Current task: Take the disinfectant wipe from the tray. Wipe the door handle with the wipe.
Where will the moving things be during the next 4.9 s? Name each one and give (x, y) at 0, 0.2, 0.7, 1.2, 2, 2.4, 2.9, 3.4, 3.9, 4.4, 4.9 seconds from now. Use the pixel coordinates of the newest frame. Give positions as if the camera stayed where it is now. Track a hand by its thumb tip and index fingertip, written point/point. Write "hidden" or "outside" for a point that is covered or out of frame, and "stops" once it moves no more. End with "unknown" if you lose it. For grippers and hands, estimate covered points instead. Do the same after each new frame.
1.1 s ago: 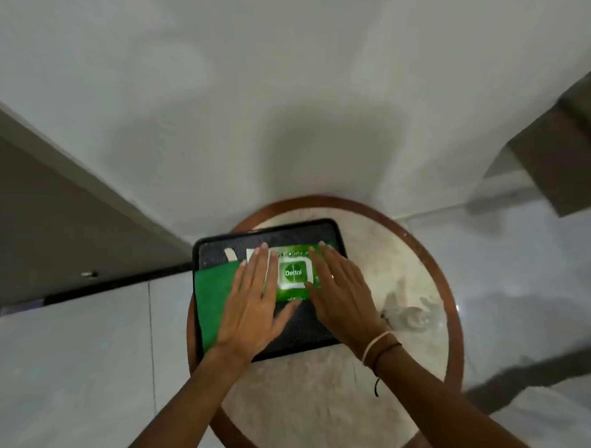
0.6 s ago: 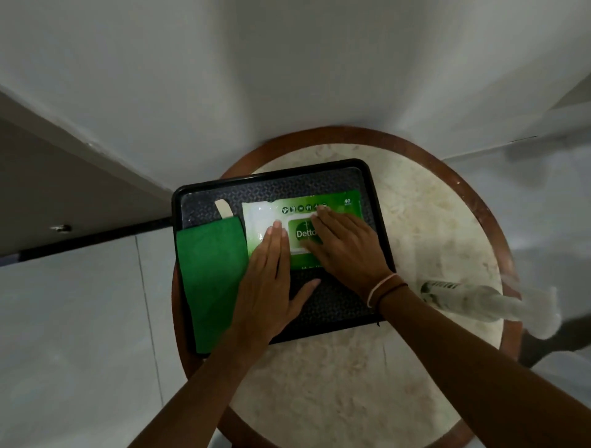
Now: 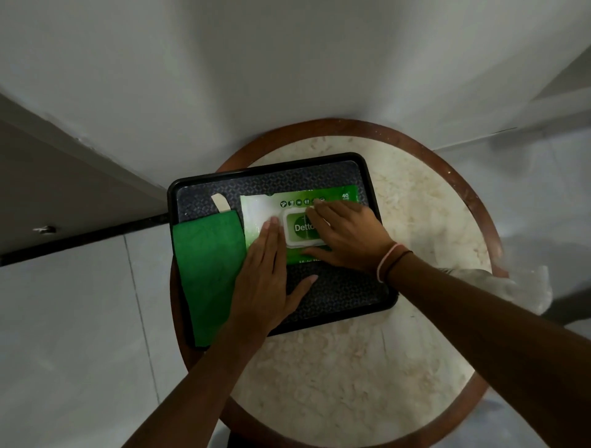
flip lid of green Dettol wipes pack: (306, 227) (305, 227) (303, 202) (307, 205) (301, 216) stops
left hand: (311, 271)/(272, 227) (311, 272)/(272, 226) (302, 255)/(276, 227) (280, 234)/(279, 230) unknown
right hand: (304, 239)/(320, 206) (306, 240)/(320, 205) (304, 189)/(334, 214) (310, 179)/(310, 189) unknown

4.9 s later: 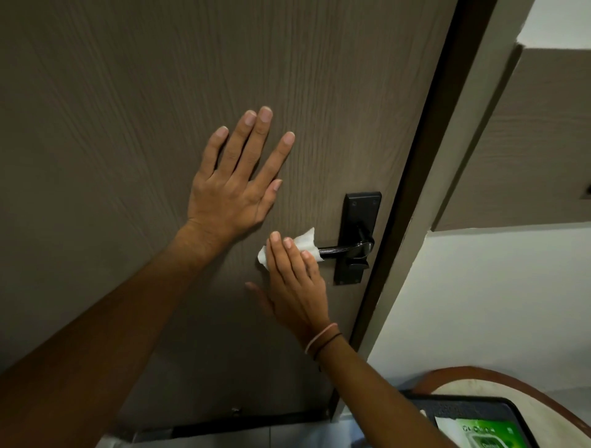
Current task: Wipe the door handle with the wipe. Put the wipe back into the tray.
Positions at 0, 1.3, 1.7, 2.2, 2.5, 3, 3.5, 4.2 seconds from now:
white disinfectant wipe: (293, 249) (298, 248) (352, 259) (349, 245) (314, 251) (303, 292) (473, 348) outside
left hand: (275, 172)/(280, 128) (272, 173)/(277, 127) (271, 173)/(278, 126) (271, 173)/(276, 125) (272, 174)/(277, 129) (273, 174)/(280, 131) (440, 325)/(431, 322) outside
right hand: (253, 274)/(275, 235) (267, 277)/(273, 241) (320, 285)/(345, 248) (307, 260)/(331, 238) (280, 265)/(280, 238) (335, 267)/(301, 253) (509, 328)/(464, 309) outside

